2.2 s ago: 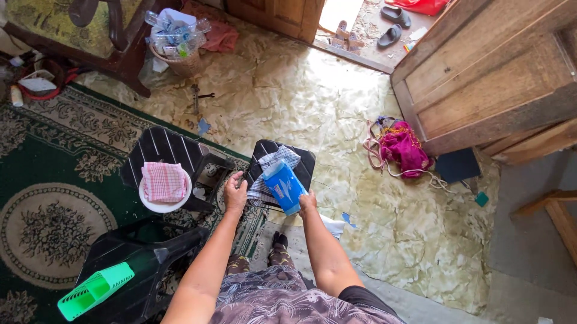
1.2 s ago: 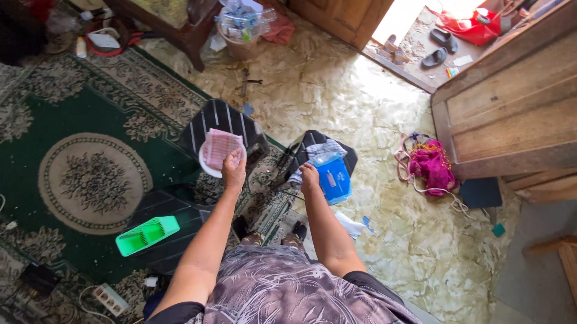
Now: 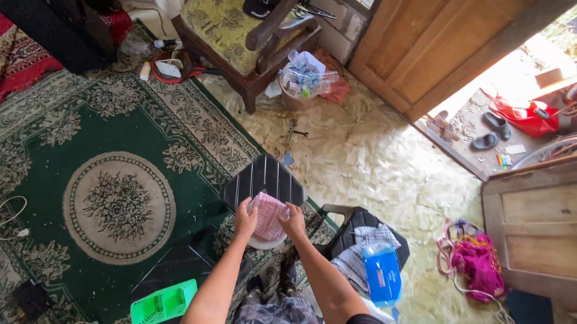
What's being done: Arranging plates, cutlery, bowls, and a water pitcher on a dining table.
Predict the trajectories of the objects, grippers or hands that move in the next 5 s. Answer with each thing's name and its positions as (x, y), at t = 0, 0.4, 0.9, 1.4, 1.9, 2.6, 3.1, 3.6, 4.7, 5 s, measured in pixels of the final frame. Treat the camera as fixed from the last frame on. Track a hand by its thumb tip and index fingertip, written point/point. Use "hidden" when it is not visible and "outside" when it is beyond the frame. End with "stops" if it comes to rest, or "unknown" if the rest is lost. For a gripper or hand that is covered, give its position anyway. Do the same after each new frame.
pink checkered napkin: (268, 215) (268, 216) (266, 212) (283, 217) (352, 260) outside outside outside outside outside
left hand: (256, 206)/(249, 196) (259, 207)/(250, 197) (253, 201)/(257, 190) (273, 214)/(273, 200) (334, 240)/(335, 231) (441, 287)/(447, 291) outside outside outside outside
right hand: (278, 217)/(286, 202) (277, 213)/(281, 207) (277, 201)/(280, 195) (301, 219)/(308, 200) (374, 277)/(399, 252) outside outside outside outside outside

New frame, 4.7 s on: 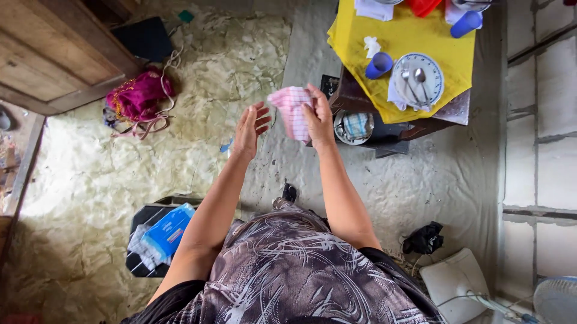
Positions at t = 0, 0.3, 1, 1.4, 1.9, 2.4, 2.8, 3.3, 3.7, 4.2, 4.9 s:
pink checkered napkin: (293, 111) (311, 91) (328, 74) (326, 35) (310, 8) (319, 5) outside outside outside outside outside
left hand: (252, 107)/(262, 103) (296, 81)/(309, 78) (310, 58)/(322, 62) (307, 27)/(311, 32) outside outside/(308, 3) outside outside outside outside outside
right hand: (302, 105)/(308, 85) (328, 78)/(322, 62) (340, 67)/(340, 61) (343, 29)/(356, 10) (322, 8)/(335, 2) (328, 7)/(335, 2) outside outside outside outside outside

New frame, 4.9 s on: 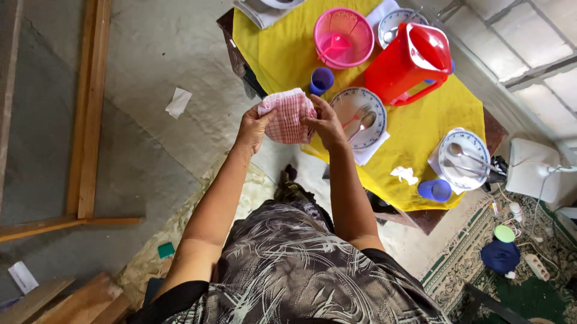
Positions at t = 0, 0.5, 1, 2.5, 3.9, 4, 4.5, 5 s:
pink checkered napkin: (288, 116) (283, 56) (297, 7) outside (280, 24) (279, 31) (279, 46) (282, 42)
left hand: (275, 111)/(276, 104) (267, 57)/(270, 51) (278, 15)/(284, 6) outside (257, 25)/(285, 12) (258, 29)/(286, 17) (262, 37)/(286, 28) (267, 39)/(280, 31)
right hand: (302, 119)/(310, 95) (295, 62)/(295, 52) (313, 19)/(314, 13) outside (269, 47)/(303, 29) (267, 53)/(302, 38) (263, 65)/(297, 58) (274, 66)/(294, 66)

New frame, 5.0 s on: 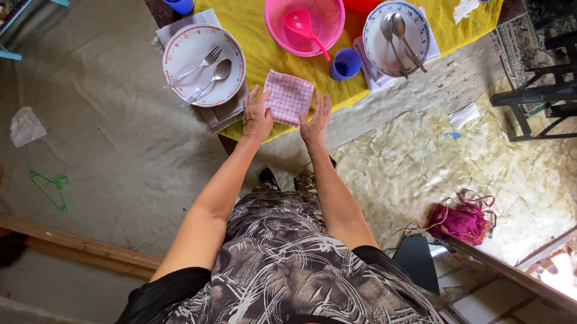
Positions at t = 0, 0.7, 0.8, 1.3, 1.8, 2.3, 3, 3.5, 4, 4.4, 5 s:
left hand: (269, 109)/(269, 92) (284, 105)/(277, 79) (283, 105)/(277, 79) (283, 94)/(280, 69) (281, 94)/(277, 68) (283, 97)/(277, 71) (335, 103)/(334, 76) (417, 90)/(421, 64) (480, 97)/(484, 74) (519, 89)/(523, 70) outside
right hand: (302, 113)/(317, 91) (290, 99)/(302, 80) (290, 99)/(303, 80) (288, 97)/(304, 77) (288, 95)/(303, 76) (293, 99)/(310, 80) (355, 98)/(372, 85) (452, 95)/(462, 86) (514, 116)/(519, 109) (554, 122)/(551, 118) outside

